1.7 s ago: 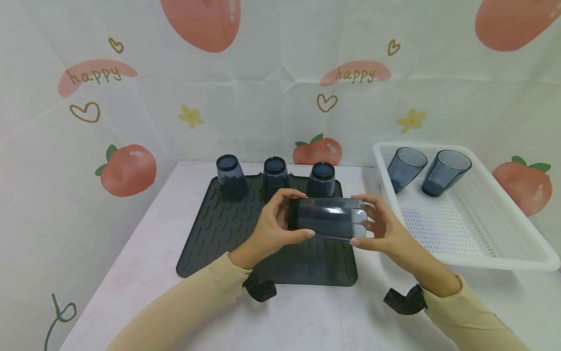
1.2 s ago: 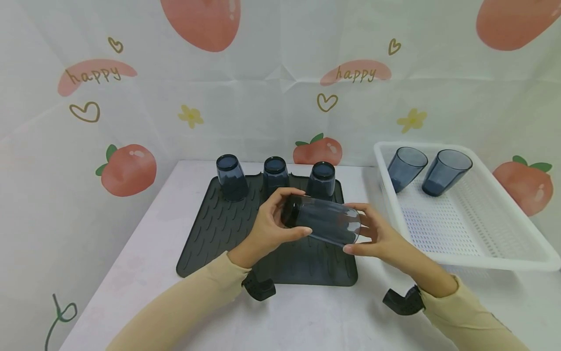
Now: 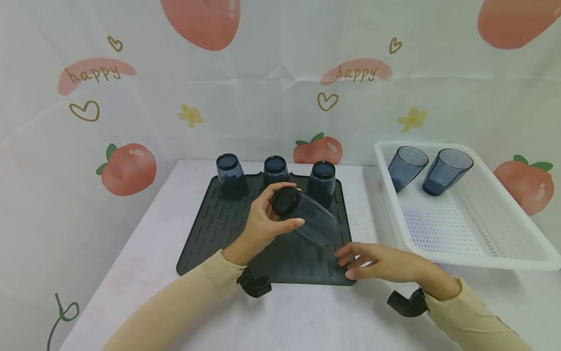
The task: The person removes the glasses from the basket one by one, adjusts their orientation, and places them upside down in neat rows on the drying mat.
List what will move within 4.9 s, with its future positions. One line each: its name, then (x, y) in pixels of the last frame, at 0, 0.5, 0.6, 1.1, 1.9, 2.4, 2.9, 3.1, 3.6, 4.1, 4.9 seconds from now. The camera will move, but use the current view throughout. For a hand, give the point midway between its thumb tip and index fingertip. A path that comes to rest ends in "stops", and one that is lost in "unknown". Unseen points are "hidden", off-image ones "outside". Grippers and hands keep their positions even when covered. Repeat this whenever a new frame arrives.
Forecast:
translucent dark blue glass: (306, 215) (291, 217) (286, 217) (262, 215) (223, 212) (217, 219) stops
left hand: (294, 203) (283, 201) (278, 202) (253, 202) (213, 200) (209, 206) (208, 208) (209, 207) (213, 208) stops

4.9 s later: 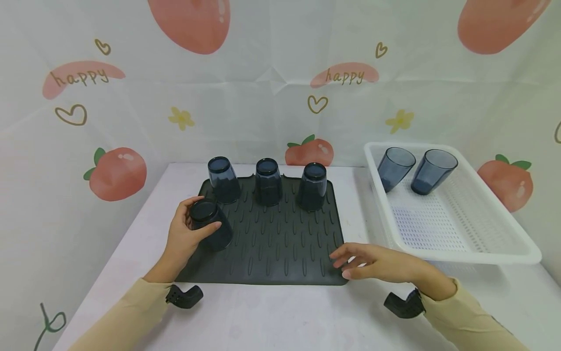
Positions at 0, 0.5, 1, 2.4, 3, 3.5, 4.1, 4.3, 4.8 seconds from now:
left hand: (206, 210) (204, 209) (196, 196) (278, 245) (286, 283) (283, 285) stops
right hand: (336, 269) (336, 271) (335, 272) (336, 270) (338, 268) (351, 240) (386, 169) (404, 145) (438, 129)

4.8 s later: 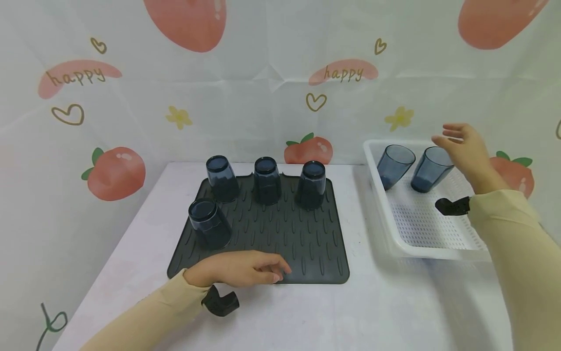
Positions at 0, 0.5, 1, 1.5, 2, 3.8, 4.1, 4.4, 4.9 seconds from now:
translucent dark blue glass: (432, 170) (432, 170) (432, 170) (430, 168) (429, 169) (428, 175) (432, 180) (438, 179) (445, 162)
right hand: (438, 127) (448, 139) (443, 150) (439, 152) (439, 153) (434, 159) (439, 163) (444, 161) (453, 142)

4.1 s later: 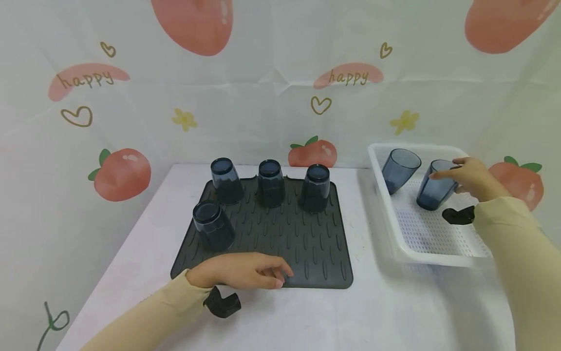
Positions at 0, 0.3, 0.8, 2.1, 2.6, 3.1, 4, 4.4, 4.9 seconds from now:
translucent dark blue glass: (438, 184) (444, 184) (449, 166) (394, 170) (368, 188) (350, 210) (334, 236) stops
left hand: (284, 285) (285, 286) (285, 286) (282, 283) (282, 283) (283, 282) (286, 255) (294, 233) (303, 233)
right hand: (445, 167) (450, 165) (460, 146) (420, 159) (391, 179) (369, 200) (350, 223) stops

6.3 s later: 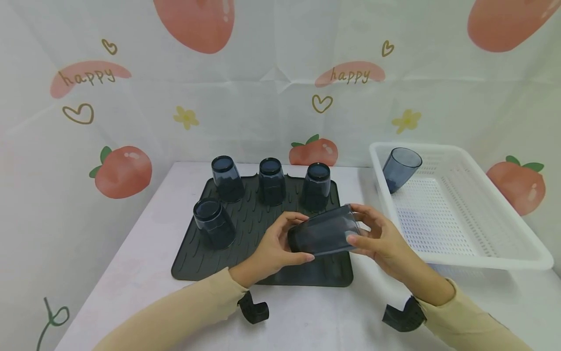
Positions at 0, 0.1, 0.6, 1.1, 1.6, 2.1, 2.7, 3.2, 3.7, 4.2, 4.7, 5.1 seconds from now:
translucent dark blue glass: (324, 232) (324, 232) (322, 234) (313, 240) (301, 238) (291, 233) (277, 218) (268, 216) (269, 227) stops
left hand: (308, 240) (306, 240) (300, 233) (295, 229) (289, 225) (284, 220) (268, 204) (262, 203) (267, 213) (268, 217) stops
right hand: (344, 223) (344, 224) (341, 233) (332, 252) (338, 268) (343, 272) stops

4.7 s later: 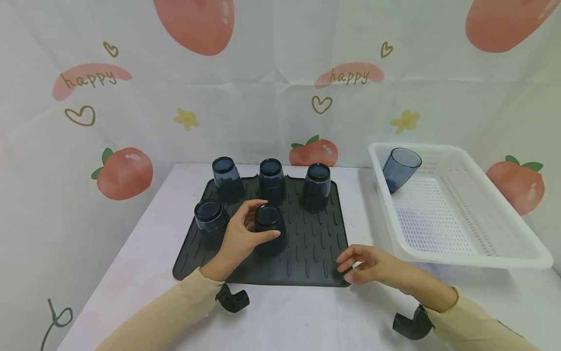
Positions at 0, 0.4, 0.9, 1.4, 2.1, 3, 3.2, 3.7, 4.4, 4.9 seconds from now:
left hand: (269, 218) (269, 218) (269, 218) (269, 219) (269, 218) (260, 210) (258, 209) (282, 229) (309, 283) (305, 304)
right hand: (342, 273) (341, 275) (343, 275) (343, 274) (343, 274) (345, 273) (345, 273) (345, 274) (345, 273) (346, 257)

